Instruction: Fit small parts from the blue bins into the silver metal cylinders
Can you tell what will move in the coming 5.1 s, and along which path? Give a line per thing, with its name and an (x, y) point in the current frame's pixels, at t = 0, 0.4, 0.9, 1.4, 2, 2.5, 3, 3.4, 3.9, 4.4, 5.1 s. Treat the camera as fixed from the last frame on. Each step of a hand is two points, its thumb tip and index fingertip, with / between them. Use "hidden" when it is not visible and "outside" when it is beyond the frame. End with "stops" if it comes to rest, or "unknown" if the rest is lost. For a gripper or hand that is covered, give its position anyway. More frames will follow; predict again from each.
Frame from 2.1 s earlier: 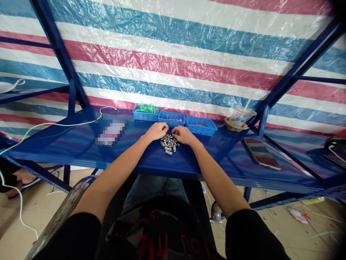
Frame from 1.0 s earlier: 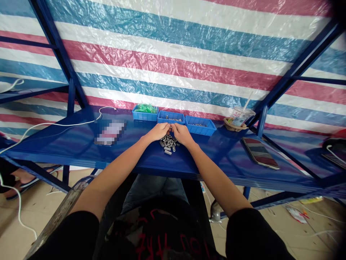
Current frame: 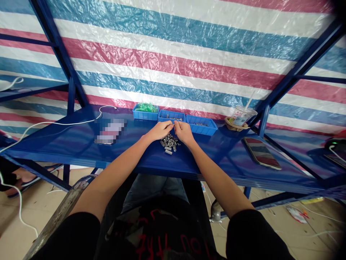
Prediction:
left hand: (174, 125)/(172, 131) (172, 124)/(169, 131) (172, 124)/(171, 132) (166, 123)/(162, 129) (171, 126)/(170, 125) (170, 122)/(170, 124) (172, 125)/(172, 127) (173, 125)/(173, 128) (169, 119)/(167, 127) (169, 126)/(171, 126) (163, 129)/(169, 131)
right hand: (174, 121)/(175, 131) (173, 122)/(173, 131) (172, 121)/(173, 131) (169, 126)/(167, 124) (173, 122)/(172, 129) (173, 123)/(172, 126) (174, 121)/(172, 130) (174, 122)/(173, 131) (169, 126)/(169, 123) (173, 124)/(172, 129) (171, 134)/(168, 134)

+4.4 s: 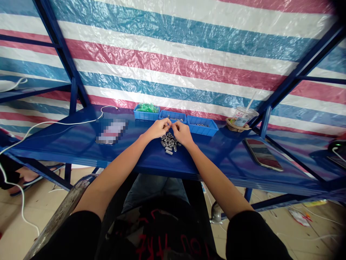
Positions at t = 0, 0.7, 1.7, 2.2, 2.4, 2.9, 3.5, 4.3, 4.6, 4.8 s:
silver metal cylinder: hidden hidden (168, 131) (172, 128) (174, 126) (173, 126) (173, 126) (173, 124) (197, 118) (196, 122)
left hand: (169, 127)/(172, 126) (164, 130)/(169, 132) (166, 130)/(170, 132) (172, 129)/(173, 127) (173, 126)/(174, 125) (173, 127)/(173, 126) (172, 126)/(172, 126) (172, 123)/(172, 126) (167, 132)/(168, 131) (166, 136)/(167, 136)
right hand: (173, 125)/(172, 129) (172, 134)/(169, 135) (174, 135)/(171, 137) (175, 126)/(172, 128) (174, 126)/(172, 127) (173, 122)/(172, 129) (174, 122)/(172, 128) (173, 125)/(172, 123) (193, 117)/(193, 116) (194, 120)/(195, 118)

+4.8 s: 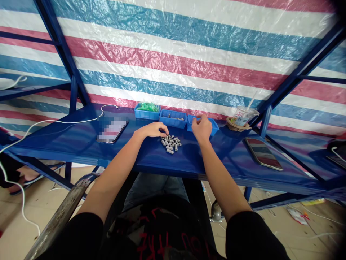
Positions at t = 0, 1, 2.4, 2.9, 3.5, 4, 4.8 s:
silver metal cylinder: (165, 135) (169, 124) (174, 124) (173, 124) (171, 122) (210, 119) hidden
silver metal cylinder: hidden hidden hidden hidden hidden (165, 131) (169, 125)
left hand: (167, 135)/(168, 135) (171, 124)/(172, 123) (173, 126)/(173, 125) (172, 127)/(172, 125) (171, 120)/(172, 124) (165, 131)/(169, 129) (170, 125)/(170, 126)
right hand: (195, 119)/(196, 117) (172, 125)/(170, 123) (174, 123)/(174, 127) (173, 122)/(174, 128) (172, 124)/(172, 122) (206, 118)/(206, 116) (170, 127)/(170, 126)

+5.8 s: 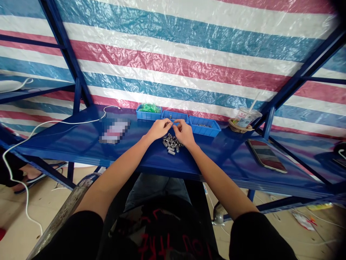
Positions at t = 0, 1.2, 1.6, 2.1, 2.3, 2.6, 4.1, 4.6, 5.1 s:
silver metal cylinder: (172, 123) (173, 125) (174, 124) (199, 121) hidden hidden hidden hidden hidden
silver metal cylinder: hidden hidden hidden (166, 132) (167, 129) (169, 129) (172, 126) stops
left hand: (172, 124)/(172, 127) (173, 126)/(174, 125) (173, 125)/(173, 127) (165, 132)/(167, 134) (165, 129)/(167, 131) (167, 128)/(168, 130) (170, 126)/(172, 129) stops
right hand: (174, 126)/(173, 125) (175, 124)/(173, 128) (174, 127)/(173, 125) (196, 119)/(196, 118) (177, 125)/(176, 123) (171, 131)/(170, 130) (173, 127)/(172, 127) (175, 125)/(174, 130) (173, 126)/(172, 124)

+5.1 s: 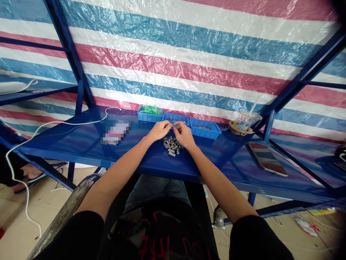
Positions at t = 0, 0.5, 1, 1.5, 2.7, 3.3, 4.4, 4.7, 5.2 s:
silver metal cylinder: (173, 126) (201, 122) hidden hidden hidden hidden hidden hidden hidden
silver metal cylinder: hidden (170, 135) (169, 134) (168, 130) (174, 126) (174, 126) (201, 122) hidden hidden
left hand: (172, 125)/(171, 130) (170, 134)/(172, 136) (168, 136)/(171, 136) (167, 130)/(169, 131) (173, 128)/(174, 126) (173, 125)/(172, 130) (171, 136)/(173, 136) (171, 138)/(172, 139) (168, 132)/(170, 133)
right hand: (174, 128)/(173, 126) (198, 120)/(196, 121) (193, 122)/(193, 123) (172, 131)/(173, 128) (176, 126)/(176, 130) (174, 128)/(174, 127) (198, 120)/(198, 121) (190, 122)/(190, 121) (173, 131)/(173, 127)

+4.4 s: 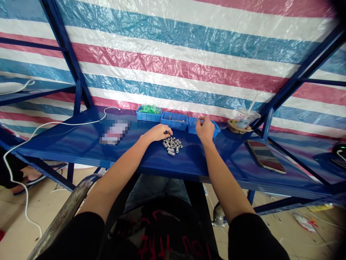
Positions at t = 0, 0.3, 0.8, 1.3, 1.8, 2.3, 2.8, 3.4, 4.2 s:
silver metal cylinder: (170, 134) (170, 135) (168, 130) (170, 128) (173, 126) (171, 128) (172, 128) (171, 129) (172, 125)
left hand: (170, 136)/(173, 136) (170, 137)/(171, 139) (167, 131)/(169, 132) (167, 130)/(170, 131) (172, 129)/(174, 126) (169, 129)/(173, 129) (171, 129)/(175, 129) (169, 130)/(172, 133) (171, 127)/(173, 128)
right hand: (197, 119)/(197, 120) (189, 121)/(190, 120) (173, 130)/(173, 126) (172, 130)/(170, 130) (173, 125)/(173, 129) (172, 127)/(173, 132) (174, 125)/(173, 132) (172, 129)/(172, 130) (173, 127)/(173, 128)

